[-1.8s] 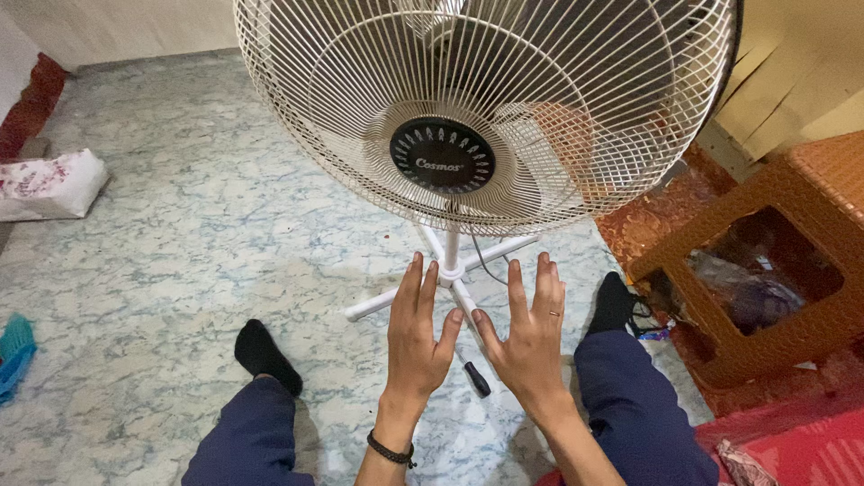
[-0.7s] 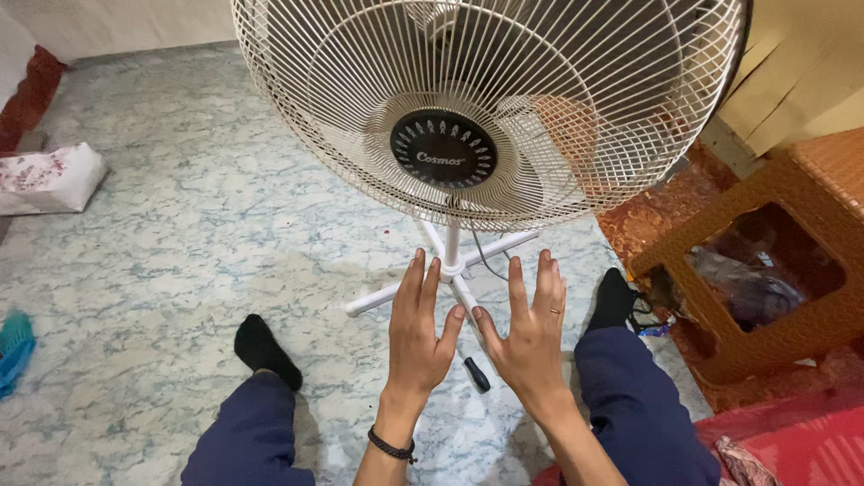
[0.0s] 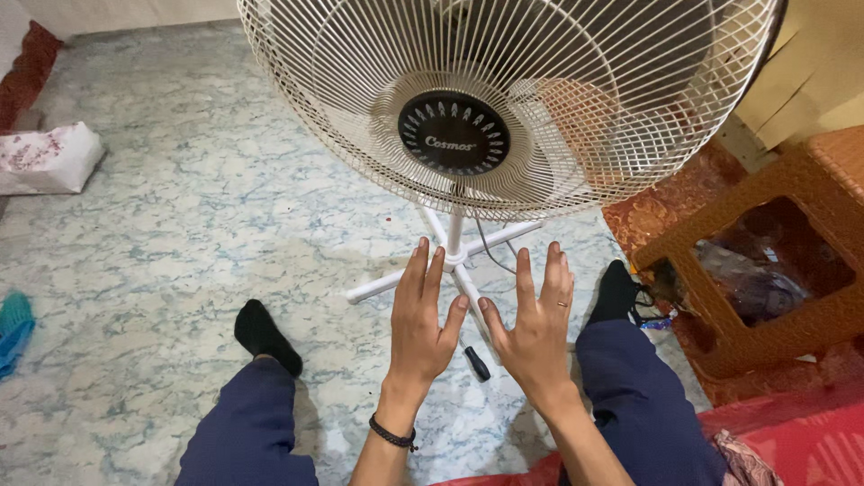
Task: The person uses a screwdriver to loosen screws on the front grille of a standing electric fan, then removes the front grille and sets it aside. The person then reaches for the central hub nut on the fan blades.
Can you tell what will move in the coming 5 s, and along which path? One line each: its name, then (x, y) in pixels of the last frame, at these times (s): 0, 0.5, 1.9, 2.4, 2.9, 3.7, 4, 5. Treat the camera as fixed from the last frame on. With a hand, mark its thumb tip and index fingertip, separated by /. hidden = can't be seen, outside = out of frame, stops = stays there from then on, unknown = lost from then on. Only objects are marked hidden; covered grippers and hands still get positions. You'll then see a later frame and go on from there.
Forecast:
black-handled screwdriver: (473, 358) (473, 358) (478, 334) (491, 319) (561, 257) (594, 237) (598, 226) (586, 247)
white standing electric fan: (478, 94) (478, 94) (478, 94) (478, 94) (478, 94) (478, 94) (478, 94) (411, 84)
left hand: (464, 297)/(438, 249) (460, 293)/(435, 248) (450, 353)/(440, 331) (446, 332)/(440, 311) (508, 289)/(510, 260) (565, 281)/(596, 262) (581, 286)/(613, 265) (690, 131)/(692, 88)
right hand: (484, 302)/(524, 250) (482, 301)/(519, 249) (481, 348)/(481, 328) (487, 328)/(495, 306) (553, 276)/(564, 257) (592, 257)/(586, 236) (593, 258)/(591, 233) (600, 257)/(573, 236)

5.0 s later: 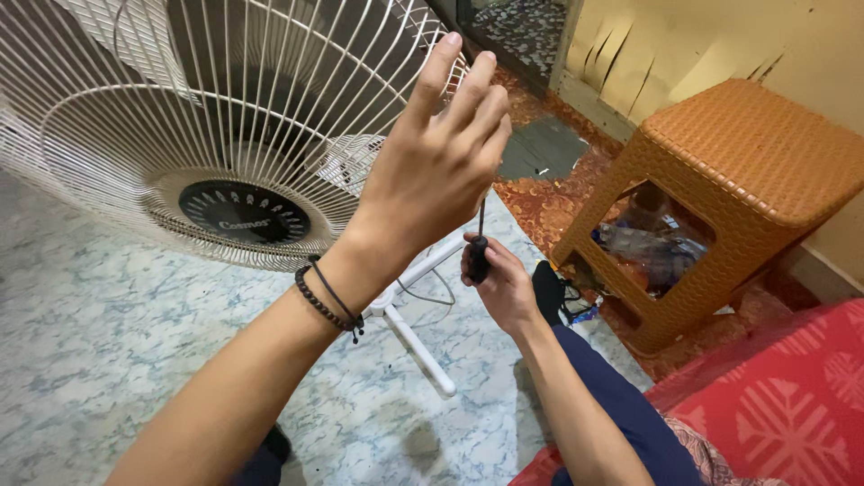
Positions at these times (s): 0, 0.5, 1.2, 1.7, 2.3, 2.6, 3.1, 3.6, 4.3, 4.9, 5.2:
black-handled screwdriver: (479, 244) (481, 247) (471, 246) (478, 250) (465, 252) (465, 255) (461, 252) (457, 255) (466, 253) (463, 237) (475, 229)
white standing electric fan: (267, 140) (264, 137) (263, 134) (263, 136) (247, 137) (241, 140) (242, 139) (233, 138) (243, 130) stops
left hand: (488, 140)/(481, 106) (497, 139)/(474, 128) (493, 136)/(466, 136) (491, 142)/(465, 140) (479, 151)/(452, 144) (474, 155)/(450, 142) (472, 150)/(444, 138) (470, 143)/(439, 136) (467, 176)/(478, 156) (422, 256)/(421, 226) (434, 260)/(434, 234)
right hand: (491, 251)/(467, 238) (494, 248)/(473, 250) (480, 254)/(465, 247) (490, 247)/(467, 254) (478, 257)/(453, 252) (470, 261)/(457, 252) (466, 261)/(447, 251) (453, 266)/(448, 254) (464, 265)/(456, 245) (460, 249)/(453, 235) (472, 241)/(463, 229)

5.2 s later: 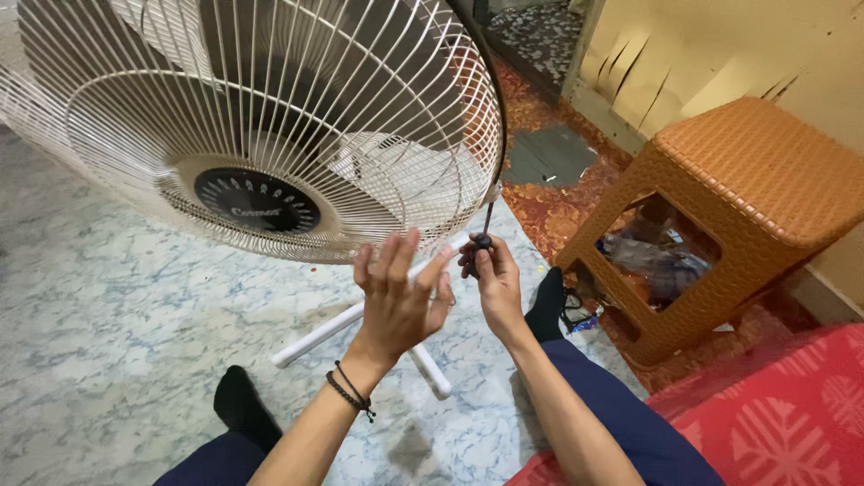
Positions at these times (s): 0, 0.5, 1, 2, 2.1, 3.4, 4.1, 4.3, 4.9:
white standing electric fan: (275, 130) (275, 130) (298, 136) stops
left hand: (446, 269)/(450, 243) (547, 90)/(541, 72) (499, 112)/(483, 115) (495, 114)/(483, 119) (495, 110)/(481, 119) (498, 119)/(490, 126) (497, 114)/(487, 123) (502, 115)/(493, 124) (507, 108)/(494, 120)
right hand: (481, 251)/(472, 238) (478, 260)/(477, 247) (486, 254)/(464, 256) (495, 248)/(477, 249) (496, 249)/(478, 248) (499, 245)/(475, 264) (492, 254)/(472, 248) (496, 256)/(467, 258) (484, 251)/(474, 244)

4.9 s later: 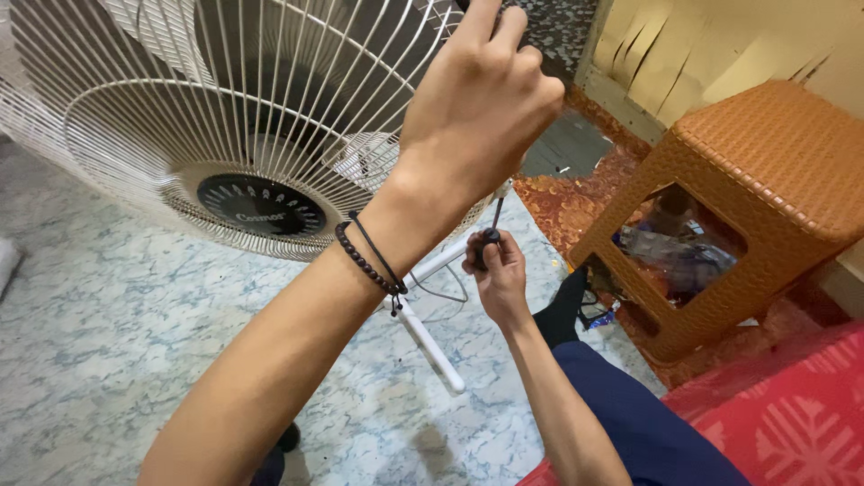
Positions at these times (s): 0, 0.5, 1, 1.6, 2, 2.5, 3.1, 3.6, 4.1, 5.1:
left hand: (514, 97)/(499, 109) (508, 91)/(501, 104) (504, 98)/(496, 112) (507, 92)/(492, 111) (501, 100)/(494, 116) (509, 88)/(497, 104) (511, 84)/(491, 108) (514, 77)/(495, 110) (512, 79)/(494, 115) (497, 90)/(485, 119)

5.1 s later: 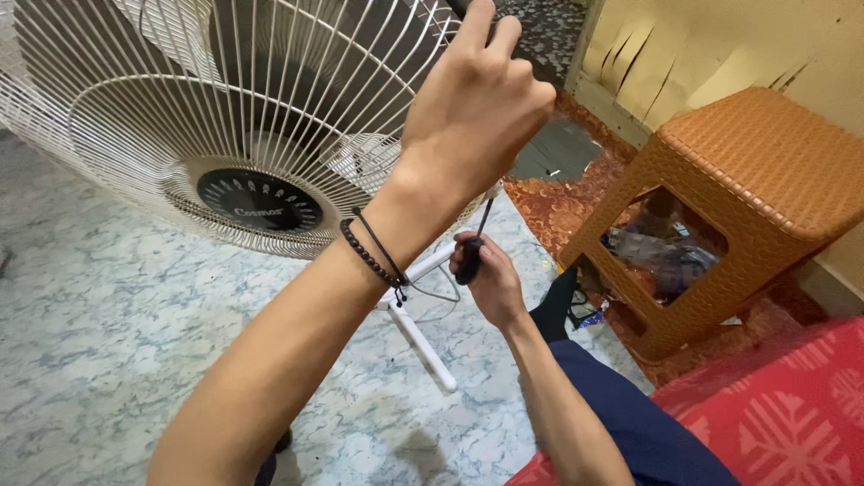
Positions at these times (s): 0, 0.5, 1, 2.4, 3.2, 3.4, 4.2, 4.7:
left hand: (496, 94)/(483, 123) (503, 100)/(493, 114) (505, 102)/(496, 125) (507, 101)/(494, 125) (501, 113)/(491, 129) (506, 109)/(493, 127) (506, 114)/(485, 127) (455, 277)/(429, 252)
right hand: (484, 251)/(463, 242) (471, 246)/(465, 232) (482, 243)/(480, 235) (468, 256)/(467, 239) (488, 258)/(469, 254) (498, 249)/(478, 244) stops

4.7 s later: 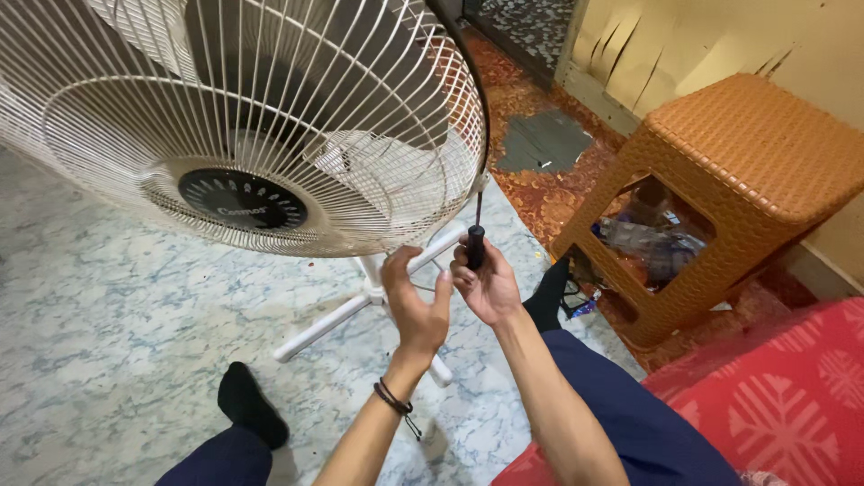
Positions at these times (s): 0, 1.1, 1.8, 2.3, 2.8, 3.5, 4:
black-handled screwdriver: (477, 235) (475, 235) (468, 251) (480, 260) (467, 239) hidden hidden
white standing electric fan: (267, 128) (265, 131) (252, 127) (253, 127) (272, 129) (287, 126) (287, 140)
left hand: (445, 273)/(418, 248) (355, 249)/(397, 206) (338, 255)/(391, 219) (351, 252)/(394, 223) (377, 277)/(361, 257) (282, 241)/(233, 229) (286, 240)/(231, 233)
right hand: (486, 239)/(464, 243) (490, 242)/(468, 241) (481, 262)/(462, 253) (493, 268)/(474, 264) (458, 241)/(453, 246) (389, 162)/(388, 162) (392, 174)/(389, 172)

